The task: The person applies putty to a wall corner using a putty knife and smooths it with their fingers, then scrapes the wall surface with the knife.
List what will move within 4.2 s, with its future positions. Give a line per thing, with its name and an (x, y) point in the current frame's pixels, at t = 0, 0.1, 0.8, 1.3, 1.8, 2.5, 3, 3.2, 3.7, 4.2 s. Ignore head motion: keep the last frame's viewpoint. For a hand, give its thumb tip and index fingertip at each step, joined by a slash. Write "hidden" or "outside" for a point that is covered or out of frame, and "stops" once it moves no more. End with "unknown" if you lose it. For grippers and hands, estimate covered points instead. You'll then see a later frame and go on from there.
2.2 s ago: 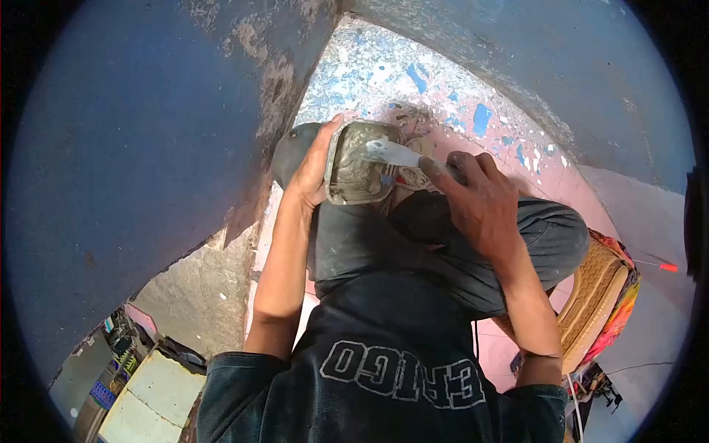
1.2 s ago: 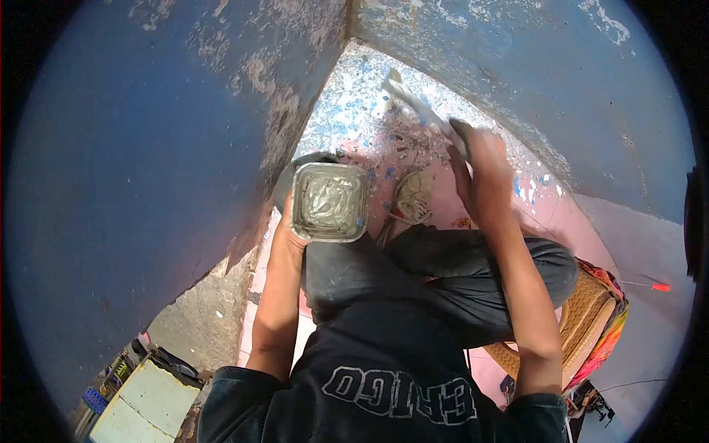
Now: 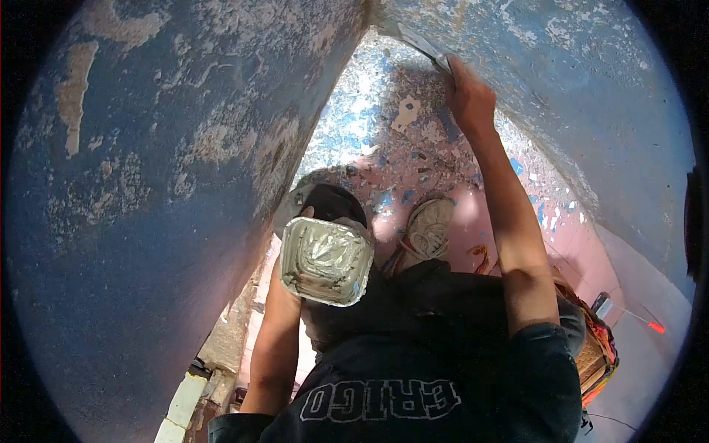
metal putty knife: (435, 55) (440, 62) (429, 58) (415, 50) (412, 48) (416, 51) (424, 54) (430, 53) (432, 55) (453, 68)
left hand: (300, 222)/(326, 216) (301, 219)/(327, 213) (302, 205)/(329, 199) (303, 217)/(330, 211) (299, 221)/(327, 215) (298, 224)/(327, 218) (298, 220)/(326, 214) (298, 216)/(328, 210) (296, 220)/(327, 213) (303, 202)/(335, 195)
right hand: (445, 75)/(448, 57) (450, 82)/(454, 64) (438, 75)/(443, 59) (425, 66)/(429, 52) (419, 63)/(425, 48) (427, 67)/(429, 48) (434, 64)/(439, 53) (443, 64)/(452, 54) (443, 68)/(450, 54) (453, 85)/(464, 68)

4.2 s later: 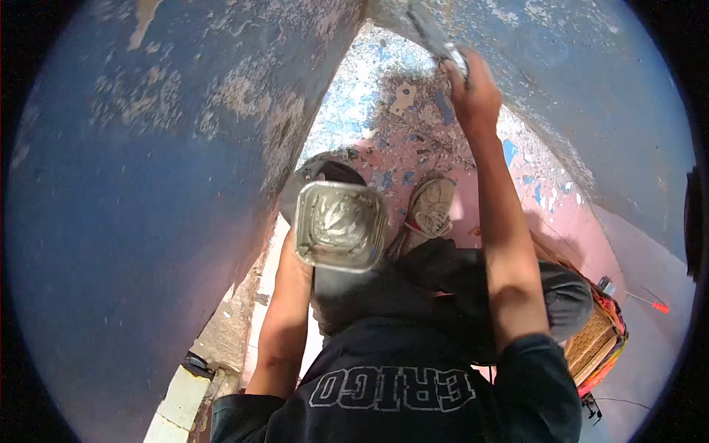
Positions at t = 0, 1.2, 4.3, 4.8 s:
square plastic putty container: (340, 227) (376, 244) hidden hidden
metal putty knife: (445, 49) (441, 267) (405, 37) (425, 49)
left hand: (309, 179)/(340, 172) (352, 198)/(385, 194) unknown
right hand: (447, 64)/(456, 49) (468, 286)/(463, 273) (414, 52)/(420, 40) (426, 65)/(432, 51)

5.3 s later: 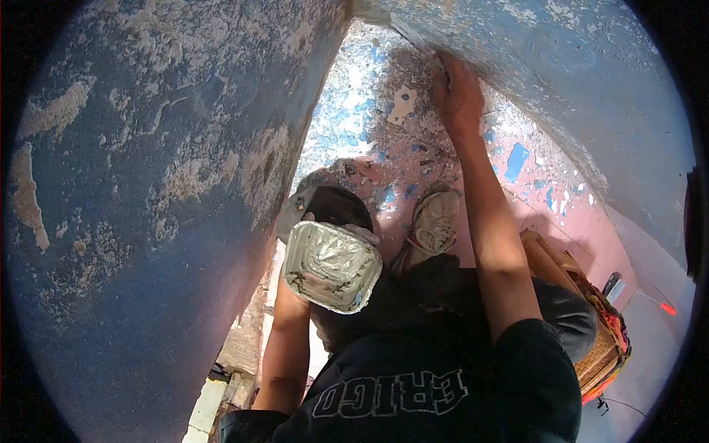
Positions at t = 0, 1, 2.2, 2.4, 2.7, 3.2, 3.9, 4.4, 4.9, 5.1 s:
square plastic putty container: (331, 267) (332, 268) (332, 268) (330, 269) (330, 270) (330, 270) (338, 240) (359, 271) (348, 278) (358, 285)
metal putty knife: (430, 50) (412, 40) (411, 44) (404, 37) (405, 40) (408, 46) (468, 96) (413, 345) (378, 341) (386, 343)
left hand: (314, 225)/(340, 224) (310, 217)/(337, 214) (308, 203)/(336, 200) (311, 200)/(339, 197) (313, 191)/(342, 189) (310, 192)/(339, 189) (299, 213)/(334, 206) (300, 262)/(350, 233) (290, 277)/(327, 241) (299, 281)/(336, 246)
right hand: (437, 71)/(443, 52) (423, 58)/(425, 41) (424, 60)/(427, 43) (418, 52)/(421, 36) (421, 53)/(423, 39) (422, 66)/(422, 45) (471, 124)/(477, 110) (438, 360)/(436, 347) (397, 356)/(390, 344) (400, 362)/(395, 349)

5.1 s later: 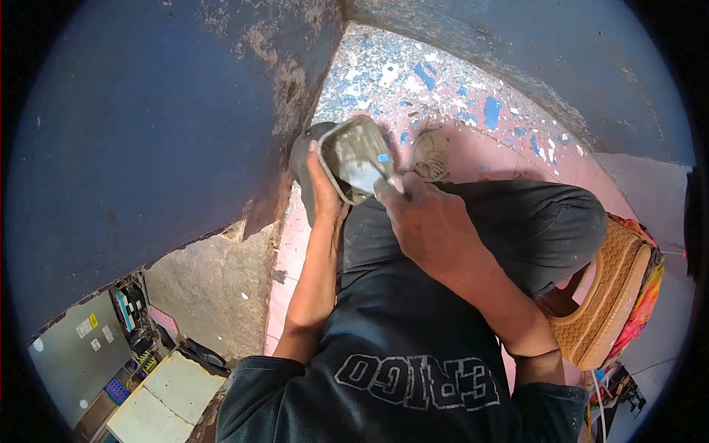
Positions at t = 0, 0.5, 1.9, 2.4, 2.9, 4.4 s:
square plastic putty container: (356, 159) (329, 148) (279, 244) (282, 242) (291, 218) (351, 171)
metal putty knife: (380, 183) (414, 168) (287, 151) (291, 132) (312, 135) (402, 208)
left hand: (307, 141)/(337, 129) (285, 137)/(316, 121) (236, 247)/(255, 223) (238, 247)/(259, 222) (247, 218)/(272, 195) (315, 137)/(348, 142)
right hand: (399, 213)/(390, 191) (439, 176)/(426, 165) (291, 174)/(297, 152) (292, 153)/(302, 136) (328, 151)/(326, 138) (424, 219)/(420, 208)

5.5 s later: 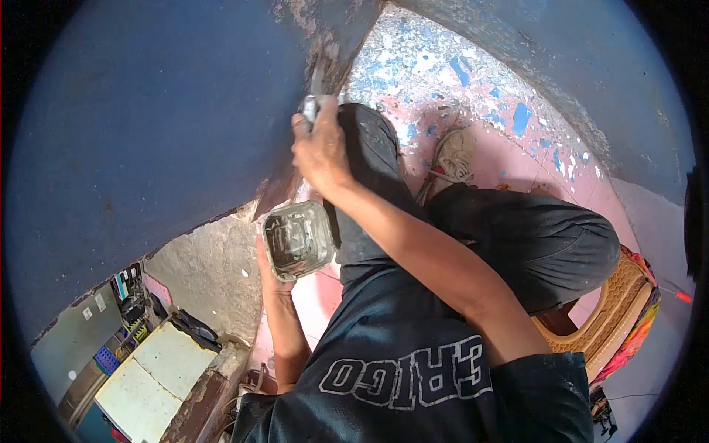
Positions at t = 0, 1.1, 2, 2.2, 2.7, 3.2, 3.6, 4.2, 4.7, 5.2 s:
metal putty knife: (312, 97) (333, 120) (350, 91) (342, 107) (324, 101) (355, 90) (365, 99) (314, 127) (335, 99) (335, 103)
right hand: (300, 120)/(314, 106) (342, 136)/(342, 125) (354, 100)/(353, 97) (357, 122)/(357, 114) (315, 121)/(327, 108) (359, 105)/(362, 97) (364, 117)/(364, 110) (308, 150)/(321, 131) (332, 116)/(339, 110) (340, 113)/(342, 100)

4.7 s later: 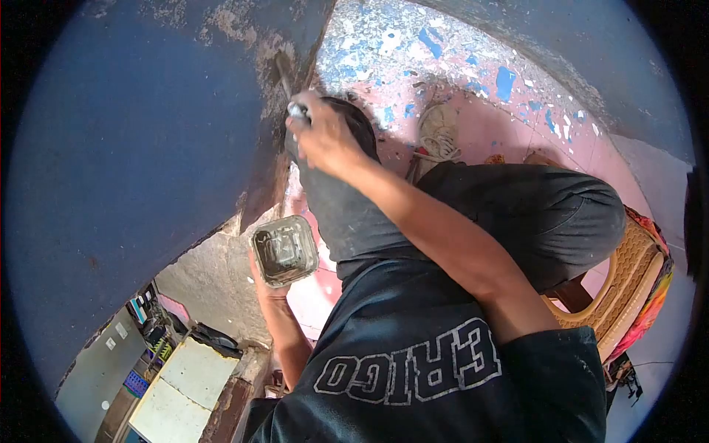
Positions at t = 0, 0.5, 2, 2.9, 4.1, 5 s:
metal putty knife: (292, 102) (293, 105) (311, 104) (304, 102) (330, 86) (267, 111)
right hand: (293, 120)/(299, 111) (299, 116)/(301, 100) (311, 120)/(315, 107) (299, 104)/(302, 107) (333, 90)/(329, 86) (259, 137)/(280, 91)

